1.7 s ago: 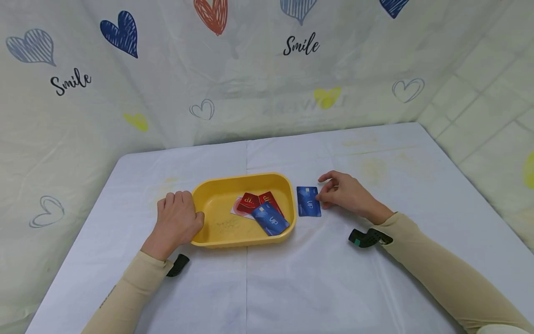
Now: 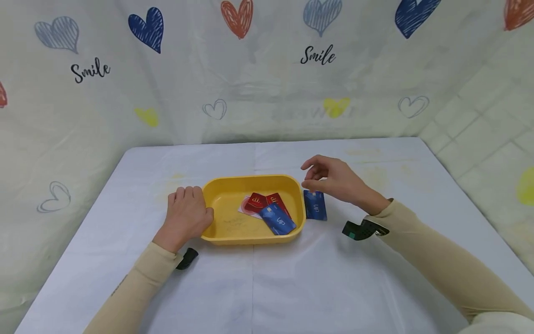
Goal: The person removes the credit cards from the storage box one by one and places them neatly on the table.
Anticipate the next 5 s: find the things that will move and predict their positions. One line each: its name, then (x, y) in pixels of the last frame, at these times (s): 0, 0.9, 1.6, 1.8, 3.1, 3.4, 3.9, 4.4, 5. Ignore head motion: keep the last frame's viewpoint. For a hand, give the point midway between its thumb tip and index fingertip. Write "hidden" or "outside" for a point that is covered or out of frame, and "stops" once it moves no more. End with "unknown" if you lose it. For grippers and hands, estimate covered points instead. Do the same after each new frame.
right hand: (310, 178) (288, 185) (274, 198) (271, 201) (268, 214) (269, 216) (269, 218) (269, 224) (268, 223)

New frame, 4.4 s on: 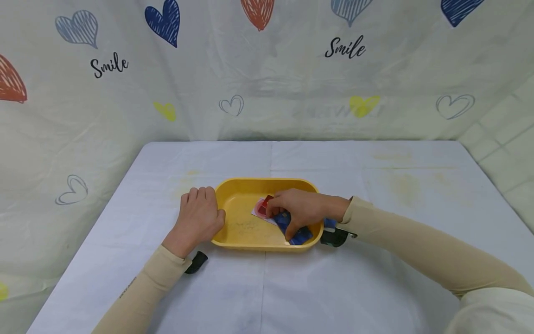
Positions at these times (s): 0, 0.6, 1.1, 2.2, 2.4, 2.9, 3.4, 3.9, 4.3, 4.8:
right hand: (283, 231) (283, 230) (283, 222) (285, 225) (285, 225) (284, 226) (289, 222) (292, 222) (293, 219) (296, 214)

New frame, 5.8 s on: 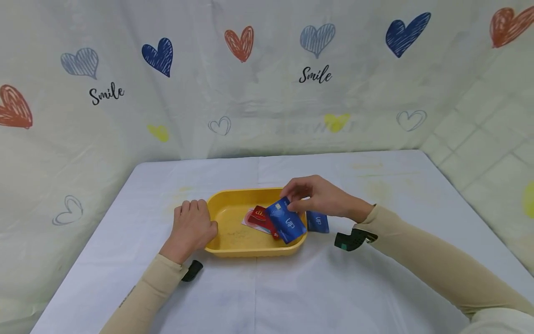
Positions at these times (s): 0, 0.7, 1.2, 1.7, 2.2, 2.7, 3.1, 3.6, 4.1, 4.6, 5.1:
blue VIP card: (286, 220) (299, 213) (313, 211) (322, 211) (329, 211) (333, 211) (335, 212) (337, 213) stops
right hand: (292, 204) (308, 196) (324, 194) (334, 196) (342, 197) (347, 198) (349, 199) (351, 201) (352, 204) stops

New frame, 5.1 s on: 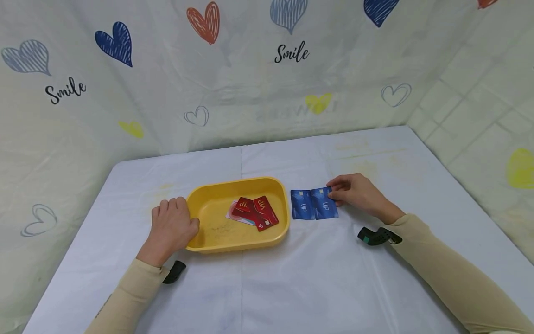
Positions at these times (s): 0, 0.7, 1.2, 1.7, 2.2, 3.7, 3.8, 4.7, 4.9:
right hand: (336, 192) (335, 192) (338, 185) (333, 183) (325, 178) (272, 184) (269, 185) (254, 196) (252, 197)

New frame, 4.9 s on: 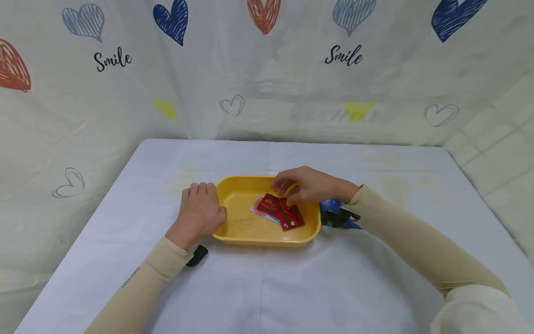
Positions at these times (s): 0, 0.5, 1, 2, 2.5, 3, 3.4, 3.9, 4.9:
red VIP card: (290, 214) (290, 214) (290, 214) (292, 224) (287, 224) stops
right hand: (286, 197) (287, 203) (286, 205) (287, 214) (287, 210) (290, 210) (288, 210) (285, 209) (292, 207)

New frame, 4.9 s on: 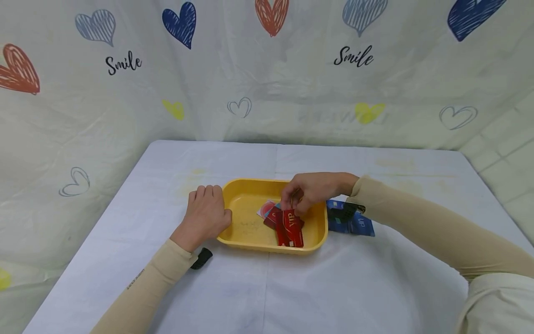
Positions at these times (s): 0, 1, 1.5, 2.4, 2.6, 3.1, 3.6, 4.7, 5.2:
red VIP card: (290, 228) (290, 222) (292, 223) (299, 218) (300, 218) (305, 211) (317, 208) (340, 212) (350, 213)
right hand: (298, 212) (290, 204) (294, 205) (300, 197) (303, 198) (313, 195) (325, 190) (350, 195) (364, 195)

